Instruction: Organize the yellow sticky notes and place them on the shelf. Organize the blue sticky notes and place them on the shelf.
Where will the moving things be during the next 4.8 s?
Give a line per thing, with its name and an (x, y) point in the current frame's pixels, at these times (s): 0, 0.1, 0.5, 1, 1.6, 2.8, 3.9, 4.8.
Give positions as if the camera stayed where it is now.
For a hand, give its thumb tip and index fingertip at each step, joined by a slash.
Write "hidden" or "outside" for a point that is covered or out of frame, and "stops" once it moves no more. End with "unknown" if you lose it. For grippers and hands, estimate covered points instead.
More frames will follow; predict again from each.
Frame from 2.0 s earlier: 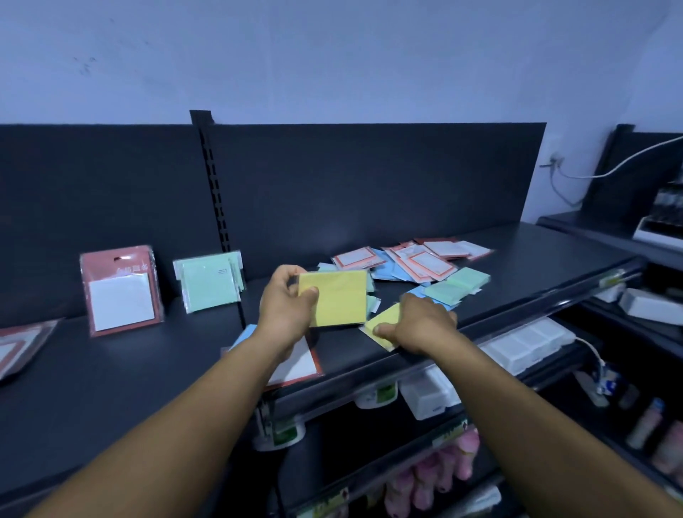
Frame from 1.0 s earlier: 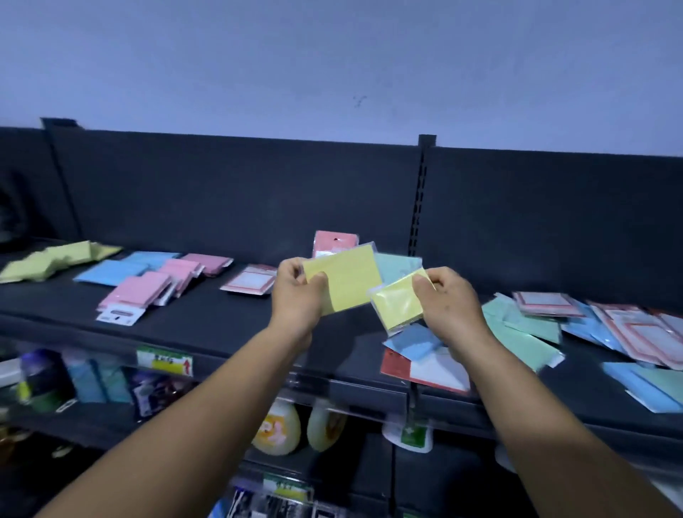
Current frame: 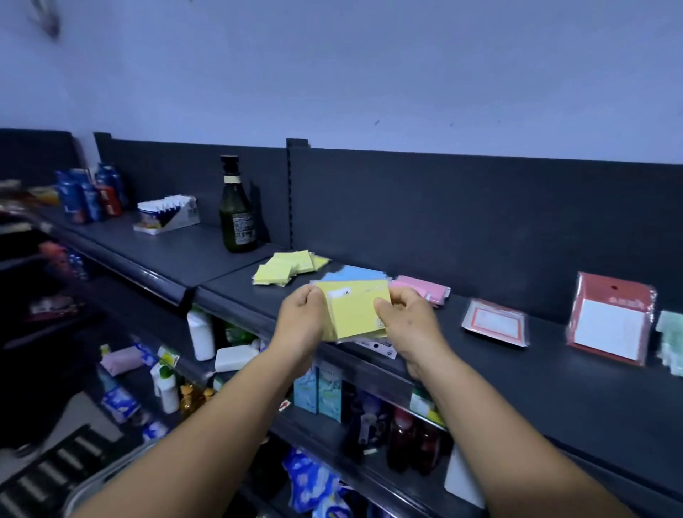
large yellow sticky note pack: (339, 309) (322, 298) (278, 283) (264, 284) (263, 275) hidden hidden hidden
small yellow sticky note pack: (356, 312) (339, 299) (282, 280) (265, 279) (264, 271) hidden hidden hidden
left hand: (317, 288)/(331, 299) (312, 278)/(320, 292) (272, 279)/(261, 272) (257, 278)/(249, 283) (255, 264)/(247, 247) (536, 387)/(547, 339) outside outside
right hand: (378, 300)/(374, 296) (358, 290)/(356, 287) (295, 286)/(305, 264) (273, 282)/(281, 281) (268, 271)/(289, 265) (554, 398)/(599, 364) outside outside

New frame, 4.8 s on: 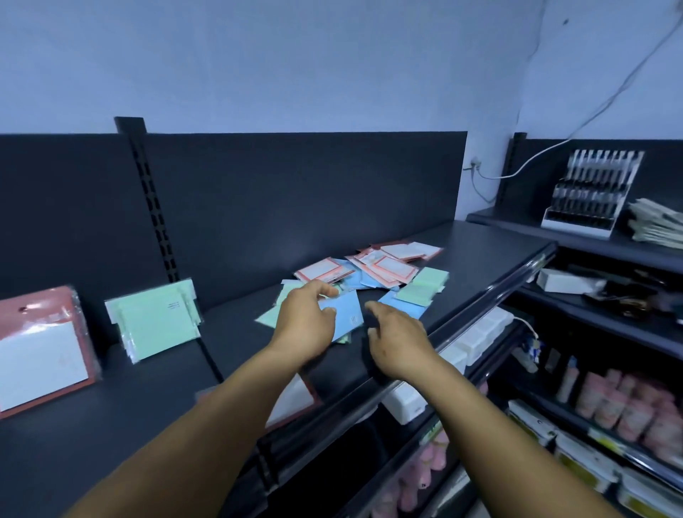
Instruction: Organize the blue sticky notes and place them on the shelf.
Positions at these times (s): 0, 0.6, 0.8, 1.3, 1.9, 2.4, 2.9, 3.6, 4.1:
small blue sticky note pack: (340, 315) (395, 300) (391, 304) (404, 304) (363, 282) (356, 292) (351, 294) (356, 295) (163, 392)
blue sticky note pack: (403, 305) (399, 298) (397, 300) (403, 299) (353, 282) (346, 290) (341, 292) (342, 293) (169, 364)
light blue sticky note pack: hidden hidden hidden hidden hidden (374, 308) (369, 309) (356, 281) (185, 344)
left hand: (328, 303)/(334, 290) (367, 309)/(376, 290) (367, 313)/(382, 293) (380, 310)/(372, 280) (337, 294)/(331, 281) (330, 301)/(317, 276) (321, 299)/(312, 285) (320, 300)/(316, 284) (135, 389)/(126, 372)
right hand: (371, 324)/(364, 302) (409, 304)/(395, 291) (401, 306)/(396, 285) (411, 302)/(391, 278) (381, 301)/(360, 281) (379, 305)/(371, 288) (374, 311)/(372, 292) (361, 277)/(348, 270) (207, 325)/(181, 328)

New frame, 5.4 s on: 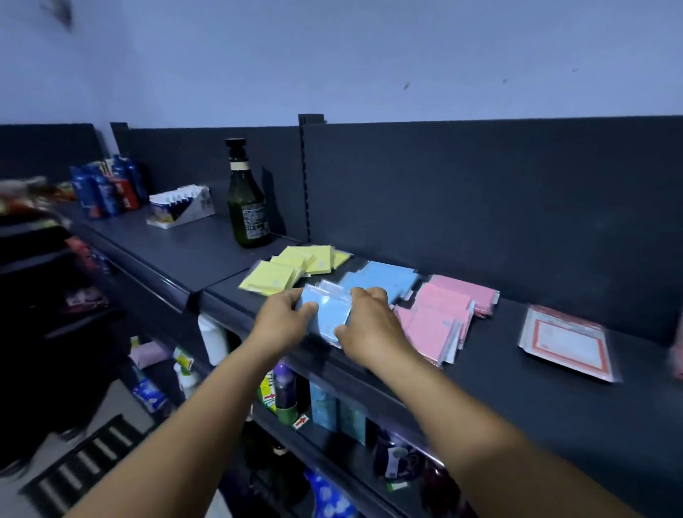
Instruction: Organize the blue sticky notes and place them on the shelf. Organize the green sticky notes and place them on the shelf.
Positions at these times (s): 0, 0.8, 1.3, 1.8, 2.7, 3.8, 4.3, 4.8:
small blue sticky note pack: (324, 314) (295, 309) (295, 309) hidden hidden hidden hidden hidden
blue sticky note pack: (333, 308) (324, 313) (318, 316) hidden hidden hidden hidden hidden
light blue sticky note pack: (338, 301) (331, 310) (326, 316) hidden hidden hidden hidden hidden
left hand: (312, 301)/(321, 305) (339, 290)/(338, 264) (491, 361)/(499, 314) outside outside outside outside outside
right hand: (345, 328)/(353, 298) (353, 298)/(377, 270) (507, 365)/(551, 324) outside unknown

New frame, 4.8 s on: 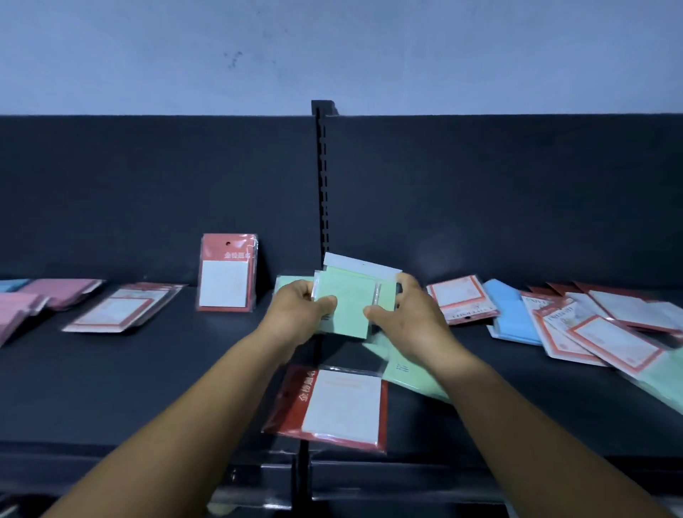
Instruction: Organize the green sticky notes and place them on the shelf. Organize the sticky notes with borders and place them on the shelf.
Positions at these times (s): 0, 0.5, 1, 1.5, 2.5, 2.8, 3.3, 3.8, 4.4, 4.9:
small green sticky note packs: (353, 302) (300, 321) (291, 308) stops
large green sticky note packs: (411, 370) (411, 370) (411, 370) (428, 365) (292, 319) (292, 332) (285, 338) stops
dark red pack of white notes: (331, 407) (331, 407) (331, 407) (331, 407) (331, 407) (331, 407) (330, 406) (418, 399) (484, 382) (484, 382)
orange-bordered sticky note pack: (462, 298) (462, 298) (462, 298) (462, 298) (462, 298) (462, 298) (462, 298) (462, 298) (463, 297) (495, 308)
orange-bordered sticky note pack: (607, 340) (607, 340) (607, 340) (607, 340) (607, 340) (607, 340) (607, 340) (607, 340) (615, 336) (557, 332)
left hand: (336, 298)/(333, 298) (284, 315)/(264, 324) (373, 330)/(359, 290) (414, 367)/(393, 304) (268, 311)/(247, 317) (269, 323)/(250, 292) (327, 396)/(335, 367) (408, 402)/(418, 369) (476, 323)/(458, 293) (502, 320)/(494, 323)
right hand: (368, 305)/(384, 282) (313, 324)/(331, 302) (378, 344)/(386, 292) (430, 386)/(438, 323) (310, 307)/(327, 289) (306, 322)/(329, 294) (323, 410)/(334, 360) (414, 409)/(429, 354) (543, 335)/(545, 305) (565, 333)/(552, 305)

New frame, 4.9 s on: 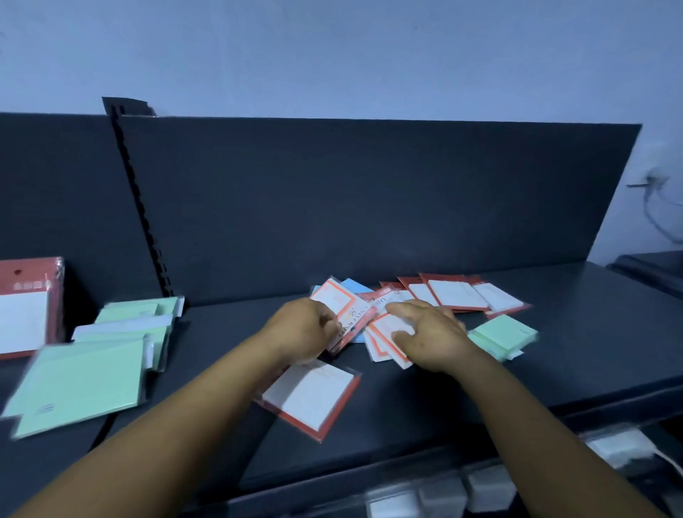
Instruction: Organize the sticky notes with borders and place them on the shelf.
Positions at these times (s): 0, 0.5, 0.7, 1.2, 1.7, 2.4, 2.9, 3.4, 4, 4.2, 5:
orange-bordered sticky note pack: (340, 310) (336, 318) (341, 318) (303, 265) (330, 285) (297, 274) (289, 272) (294, 269) (134, 277) (33, 284) outside
orange-bordered sticky note pack: (395, 325) (391, 318) (394, 303) (388, 275) (368, 279) (326, 266) (316, 263) (312, 254) (159, 260) (58, 268) outside
orange-bordered sticky note pack: (378, 344) (378, 344) (378, 344) (378, 344) (378, 344) (380, 320) (381, 286) (345, 269) (204, 270) (134, 277) outside
left hand: (337, 322)/(334, 326) (340, 329)/(304, 276) (322, 295)/(315, 297) (288, 285)/(286, 276) (321, 303)/(319, 301) (293, 296)/(292, 284) (285, 293)/(285, 282) (294, 291)/(296, 277) (155, 299)/(157, 286) (56, 310)/(65, 299) outside
right hand: (390, 327)/(385, 301) (375, 333)/(404, 286) (382, 319)/(402, 280) (411, 269)/(404, 270) (374, 269)/(367, 273) (355, 332)/(409, 286) (402, 268)/(400, 264) (367, 252)/(361, 256) (219, 248)/(221, 259) (141, 258)/(144, 266) outside

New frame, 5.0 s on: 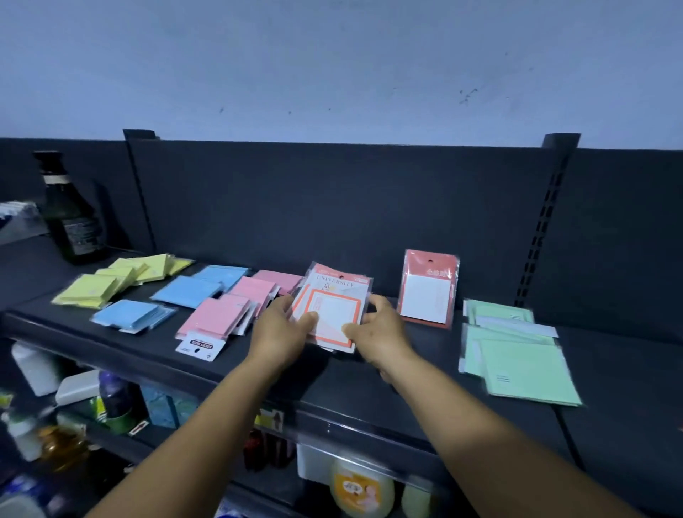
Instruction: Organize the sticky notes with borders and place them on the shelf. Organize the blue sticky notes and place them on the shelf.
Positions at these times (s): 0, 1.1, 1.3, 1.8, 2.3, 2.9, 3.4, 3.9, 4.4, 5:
orange-bordered sticky note pack: (326, 305) (303, 326) (303, 326) hidden hidden hidden hidden hidden hidden hidden
orange-bordered sticky note pack: (335, 300) (309, 330) (309, 330) hidden hidden hidden hidden hidden hidden hidden
orange-bordered sticky note pack: (334, 313) (320, 317) stops
large blue sticky note packs: outside outside outside outside outside outside outside (669, 323) outside outside
left hand: (315, 314)/(310, 303) (412, 322)/(407, 293) (486, 345)/(480, 313) outside/(682, 353) outside outside (677, 322)/(675, 327) (658, 323)/(651, 324) outside/(658, 355) outside
right hand: (346, 327)/(353, 301) (429, 323)/(442, 295) (503, 344)/(516, 316) outside outside outside outside outside outside outside

